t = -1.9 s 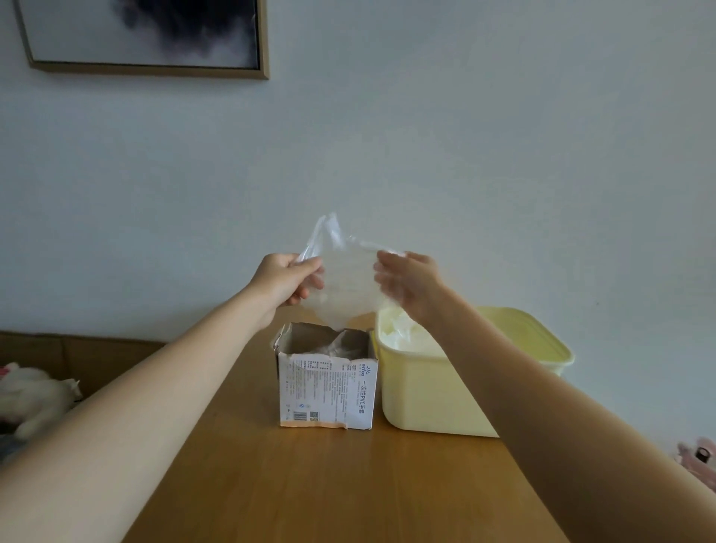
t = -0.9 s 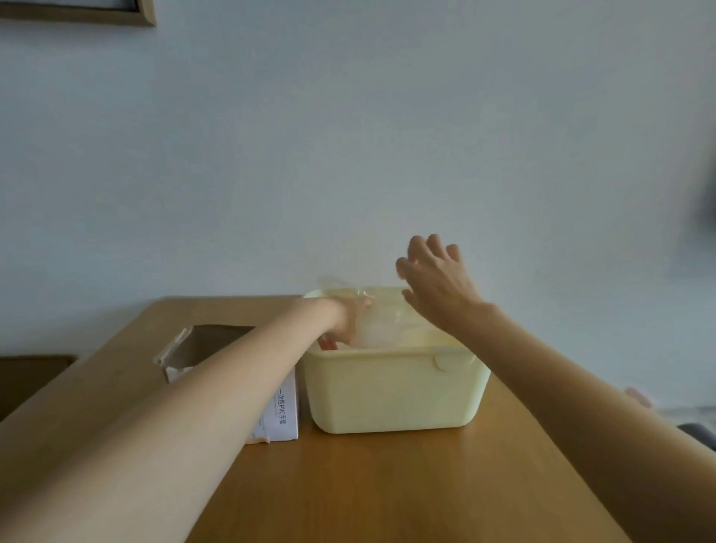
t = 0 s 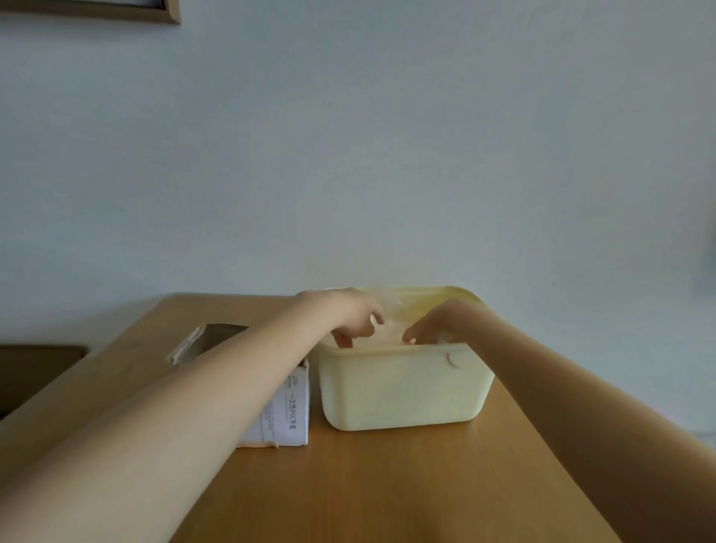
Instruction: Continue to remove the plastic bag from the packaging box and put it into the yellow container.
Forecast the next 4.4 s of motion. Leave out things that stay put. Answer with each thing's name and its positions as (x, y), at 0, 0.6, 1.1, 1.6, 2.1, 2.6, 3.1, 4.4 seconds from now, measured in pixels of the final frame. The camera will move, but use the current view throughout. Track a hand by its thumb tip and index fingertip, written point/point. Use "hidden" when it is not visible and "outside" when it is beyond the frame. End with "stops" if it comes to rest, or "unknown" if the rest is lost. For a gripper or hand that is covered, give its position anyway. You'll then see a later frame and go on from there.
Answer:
clear plastic glove: hidden hidden (256, 315) (295, 289) (308, 253) (332, 263) (353, 277) (387, 329)
left hand: (365, 322)/(385, 319) (243, 318)/(251, 323) (254, 337)/(253, 338) (261, 258)/(268, 292) (282, 238)/(279, 238) (245, 241)/(233, 243) (350, 230)/(357, 258) (349, 337)/(364, 337)
right hand: (411, 344)/(420, 339) (261, 322)/(240, 321) (268, 271)/(259, 284) (343, 247)/(319, 236) (328, 262)/(332, 264) (411, 248)/(405, 248) (362, 208)/(352, 212) (409, 349)/(404, 321)

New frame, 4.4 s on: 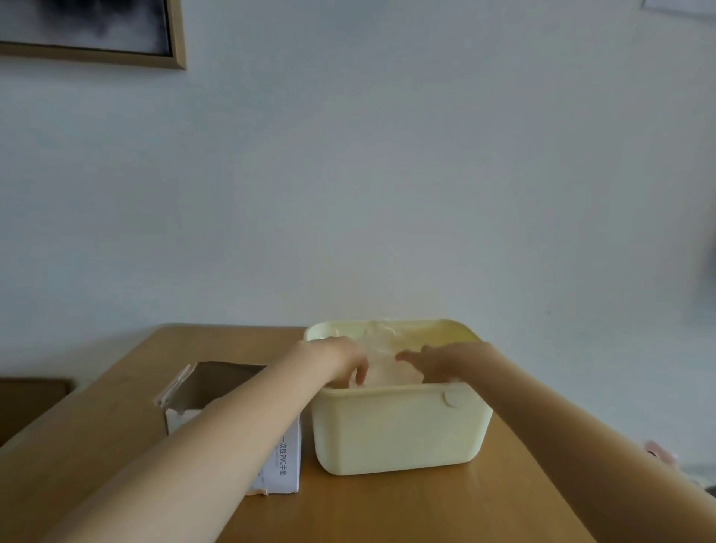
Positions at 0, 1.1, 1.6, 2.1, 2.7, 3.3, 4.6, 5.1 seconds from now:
clear plastic glove: hidden (250, 381) (235, 372) (209, 342) (302, 298) (401, 352) hidden hidden
left hand: (343, 373)/(359, 372) (213, 404)/(233, 381) (235, 328)/(238, 339) (172, 245)/(190, 257) (273, 261)/(259, 270) (374, 377)/(384, 356) (262, 346)/(277, 351) (237, 374)/(230, 370)
right hand: (405, 385)/(400, 355) (246, 351)/(247, 352) (275, 346)/(251, 354) (215, 371)/(221, 349) (369, 264)/(353, 266) (458, 331)/(448, 325) (274, 366)/(291, 361) (272, 297)/(276, 309)

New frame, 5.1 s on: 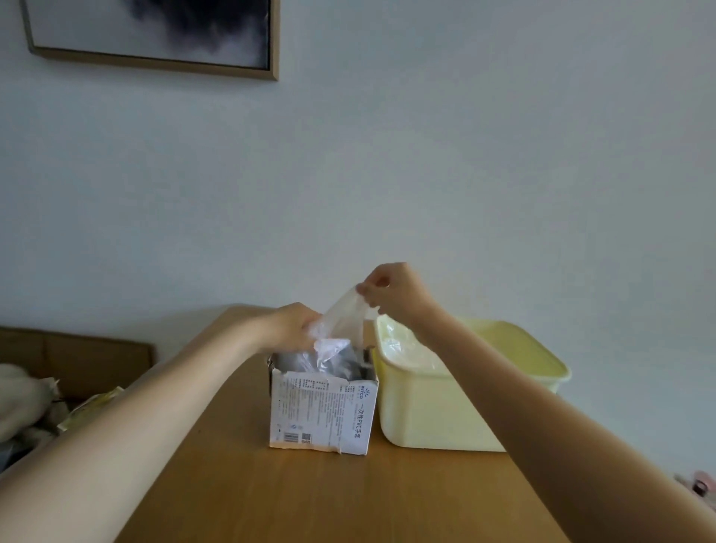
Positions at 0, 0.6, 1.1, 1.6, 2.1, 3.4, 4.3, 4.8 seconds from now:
clear plastic glove: (343, 320) (407, 301) (390, 274) (429, 302) (453, 348) hidden hidden hidden
clear plastic glove: hidden hidden hidden hidden hidden hidden (391, 277) (439, 330)
left hand: (322, 348)/(319, 345) (378, 316)/(366, 306) (395, 247)/(394, 252) (430, 297)/(418, 304) (460, 319)/(460, 308) (357, 284)/(357, 310) (382, 279)/(371, 286) (435, 287)/(438, 277)
right hand: (359, 285)/(362, 296) (434, 260)/(447, 254) (411, 304)/(405, 266) (455, 252)/(468, 278) (509, 329)/(508, 340) (325, 370)/(324, 345) (434, 247)/(426, 260) (480, 290)/(477, 293)

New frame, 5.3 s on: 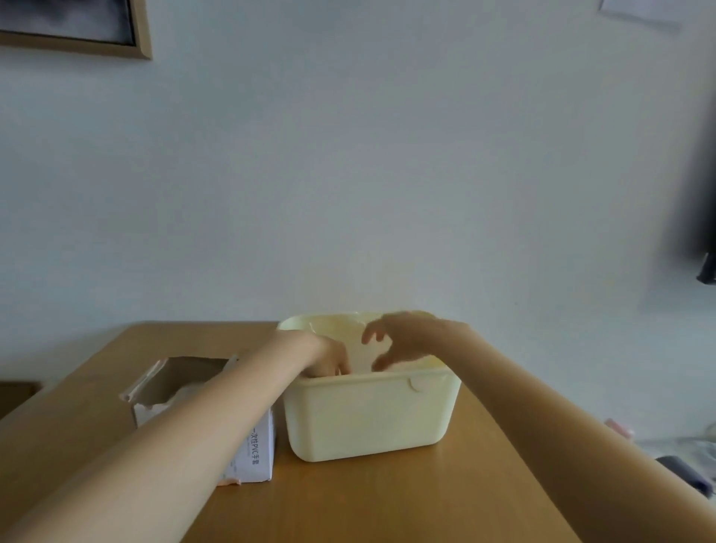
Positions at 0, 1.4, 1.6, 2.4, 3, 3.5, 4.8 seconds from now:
clear plastic glove: hidden (235, 335) (222, 318) (291, 332) (349, 329) (368, 351) hidden
left hand: (330, 375)/(347, 380) (225, 348)/(228, 361) (221, 326)/(223, 342) (297, 294)/(307, 280) (320, 265)/(315, 255) (325, 377)/(343, 360) (204, 358)/(227, 343)
right hand: (379, 357)/(366, 329) (247, 258)/(253, 272) (214, 346)/(234, 349) (256, 261)/(271, 262) (405, 305)/(412, 308) (378, 310)/(368, 299) (227, 366)/(230, 366)

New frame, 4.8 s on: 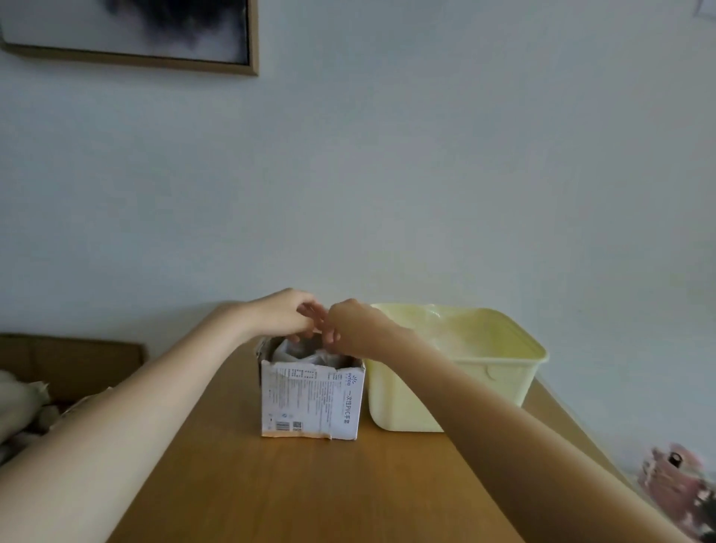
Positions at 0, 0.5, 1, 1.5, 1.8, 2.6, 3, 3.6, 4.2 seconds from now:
clear plastic glove: hidden (347, 331) (351, 275) (376, 274) (384, 284) (407, 286) (435, 331) (431, 342) hidden
left hand: (310, 330)/(327, 320) (336, 351)/(330, 355) (331, 249)/(340, 251) (378, 269)/(379, 272) (364, 267)/(363, 267) (384, 277)/(379, 283) (436, 300)/(444, 292) (405, 355)/(406, 344) (363, 300)/(375, 309)
right hand: (329, 339)/(328, 339) (377, 288)/(368, 278) (378, 221)/(378, 219) (409, 216)/(403, 240) (412, 254)/(419, 252) (444, 252)/(453, 259) (477, 307)/(473, 309) (453, 356)/(453, 347) (399, 310)/(394, 312)

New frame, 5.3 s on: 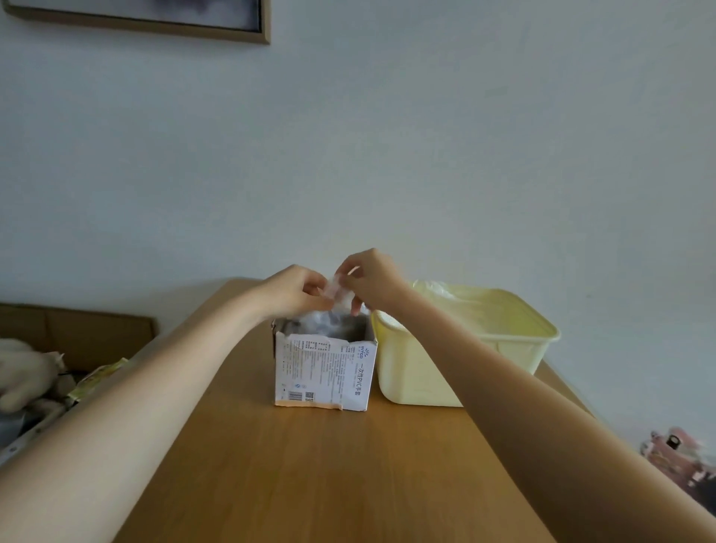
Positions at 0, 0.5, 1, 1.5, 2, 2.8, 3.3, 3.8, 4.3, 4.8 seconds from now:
clear plastic glove: (336, 302) (365, 274) (387, 255) (426, 265) (451, 316) hidden hidden hidden hidden hidden
clear plastic glove: hidden hidden hidden hidden hidden hidden (338, 298) (383, 235) (414, 256) (419, 263)
left hand: (336, 304)/(328, 308) (347, 276)/(346, 284) (335, 248)/(334, 231) (351, 251)/(351, 253) (415, 331)/(416, 330) (320, 305)/(331, 312) (330, 314)/(322, 308) (363, 270)/(353, 272) (339, 250)/(337, 254) (425, 217)/(427, 219)
right hand: (342, 278)/(338, 284) (392, 219)/(398, 227) (417, 212)/(423, 214) (499, 233)/(489, 237) (482, 290)/(484, 267) (333, 331)/(323, 318) (361, 263)/(350, 268) (425, 198)/(405, 221) (456, 241)/(466, 234) (404, 210)/(404, 205)

